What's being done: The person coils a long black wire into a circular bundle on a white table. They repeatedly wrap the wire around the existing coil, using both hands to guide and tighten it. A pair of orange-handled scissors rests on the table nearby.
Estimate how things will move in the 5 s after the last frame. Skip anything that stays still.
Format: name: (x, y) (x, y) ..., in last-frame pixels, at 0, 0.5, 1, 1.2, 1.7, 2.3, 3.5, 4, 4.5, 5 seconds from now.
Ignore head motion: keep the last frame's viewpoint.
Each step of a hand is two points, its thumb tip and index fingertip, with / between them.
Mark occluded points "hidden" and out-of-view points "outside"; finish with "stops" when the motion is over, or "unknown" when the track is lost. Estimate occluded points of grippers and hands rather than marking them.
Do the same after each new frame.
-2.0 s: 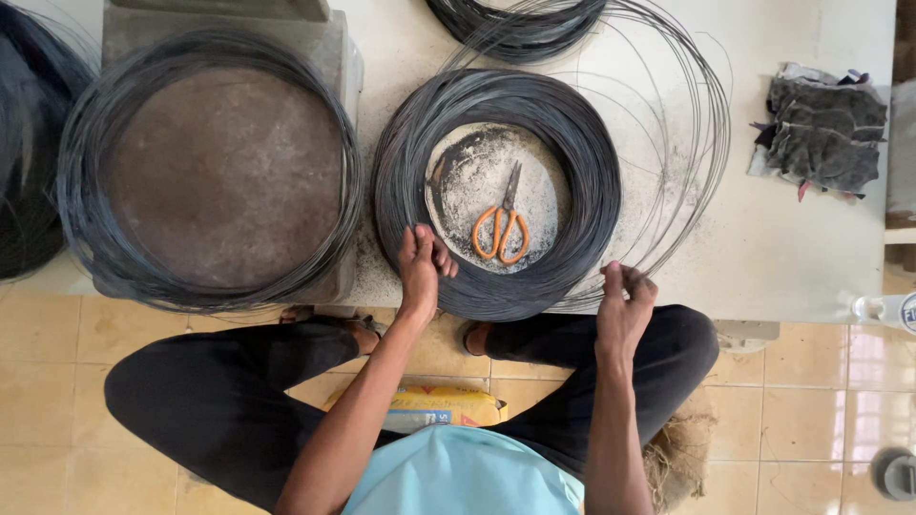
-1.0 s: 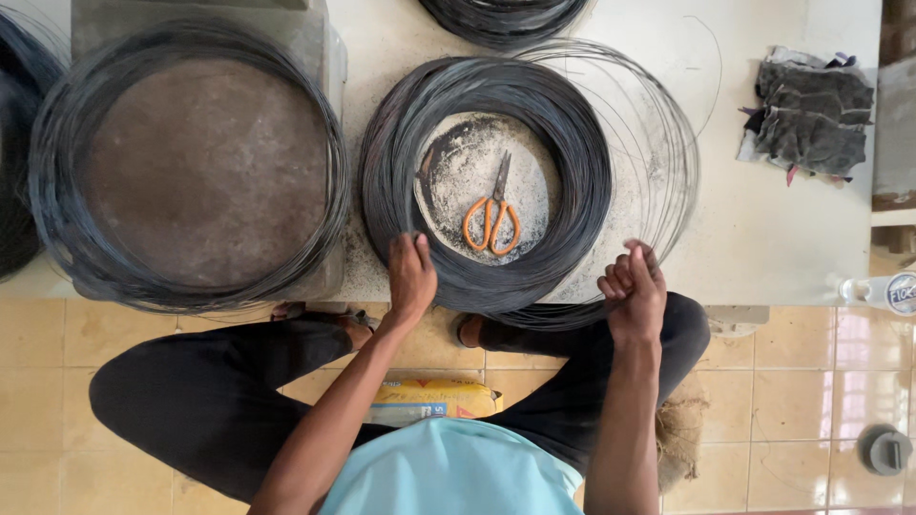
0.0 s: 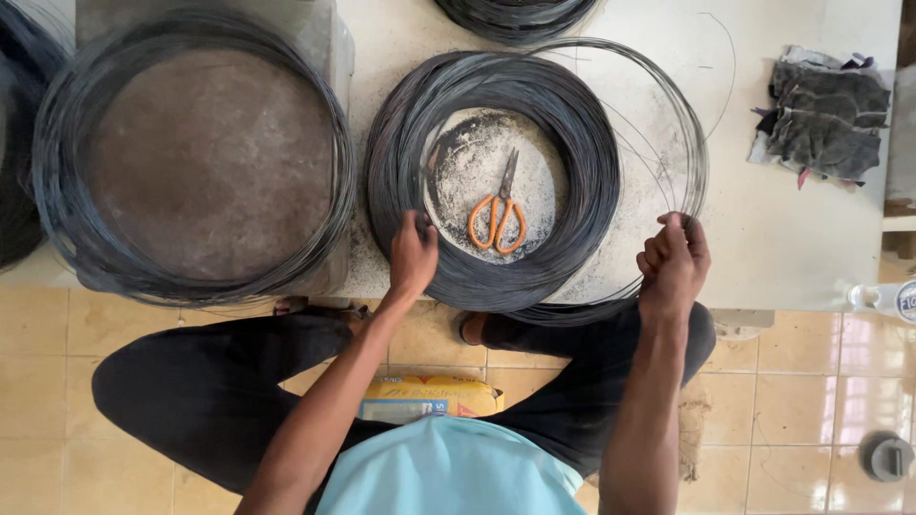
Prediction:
left hand: (438, 232)/(432, 224) (513, 100)/(457, 35) (517, 79)/(507, 70) (515, 72)/(502, 75) (514, 70)/(505, 73) (515, 84)/(518, 73) (468, 86)/(483, 54) (454, 91)/(481, 51) (460, 75)/(441, 64) (454, 99)/(457, 108)
right hand: (674, 217)/(664, 219) (664, 212)/(650, 220) (678, 205)/(670, 212) (671, 201)/(661, 207) (646, 186)/(630, 196) (554, 17)/(564, 86) (482, 78)/(510, 99) (506, 79)/(500, 100) (490, 57)/(515, 81) (493, 49)/(519, 9)

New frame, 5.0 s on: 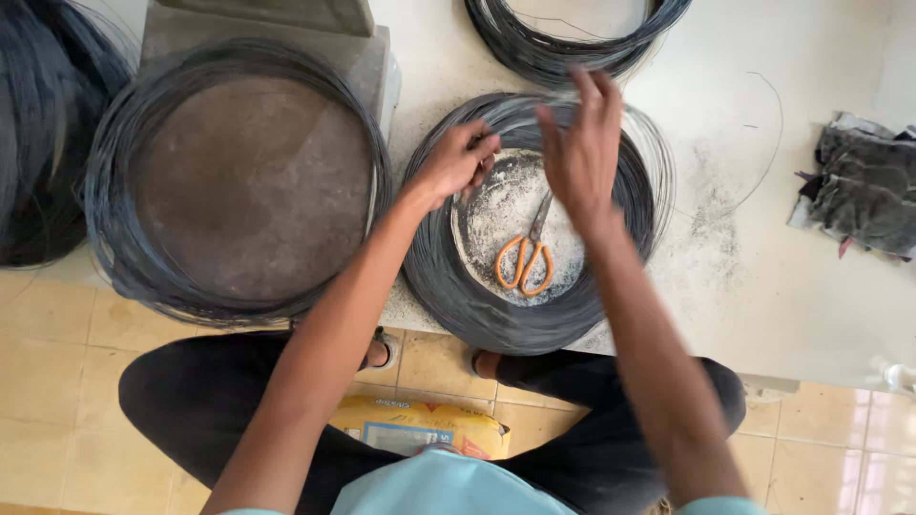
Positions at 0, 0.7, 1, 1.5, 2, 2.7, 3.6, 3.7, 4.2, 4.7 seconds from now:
black wire coil with loose loops: (527, 223) (529, 227) (528, 224) (524, 225) (523, 225) (527, 225) (528, 227) (527, 229) (527, 235) (529, 247)
left hand: (494, 144)/(497, 153) (493, 120)/(496, 137) (486, 120)/(488, 137) (434, 247)/(438, 221) (447, 269)/(452, 250) (457, 244)/(469, 249) (455, 237)/(469, 253) (453, 230)/(465, 247) (440, 268)/(454, 278) (446, 247)/(433, 241)
right hand: (540, 103)/(572, 69) (429, 305)/(438, 269) (439, 292)/(444, 289) (449, 284)/(458, 297) (454, 299)/(463, 314) (453, 327)/(466, 307) (504, 372)/(511, 392) (477, 378)/(483, 363) (687, 309)/(675, 296) (770, 307)/(743, 299)

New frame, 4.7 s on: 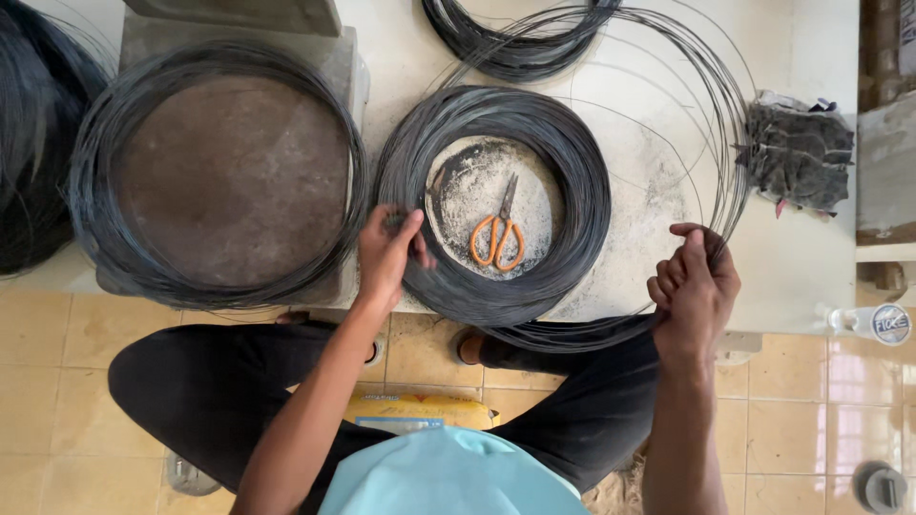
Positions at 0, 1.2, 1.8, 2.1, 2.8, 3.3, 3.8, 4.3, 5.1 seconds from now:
orange-handled scissors: (501, 226) (501, 226) (504, 228) (524, 235) (618, 155) (605, 169) (541, 232) (549, 196) (521, 215)
left hand: (420, 213)/(408, 212) (442, 172)/(451, 170) (430, 177)/(436, 180) (430, 178)/(438, 179) (438, 153)/(439, 163) (539, 143)/(560, 114) (551, 141)/(553, 137) (544, 164)/(539, 161) (521, 166)/(539, 152)
right hand: (698, 230)/(677, 228) (481, 249)/(517, 250) (489, 257)/(507, 259) (507, 222)/(512, 229) (591, 133)/(599, 140) (569, 149)/(580, 160) (552, 219)/(509, 233) (534, 190)/(527, 199) (600, 236)/(614, 228)

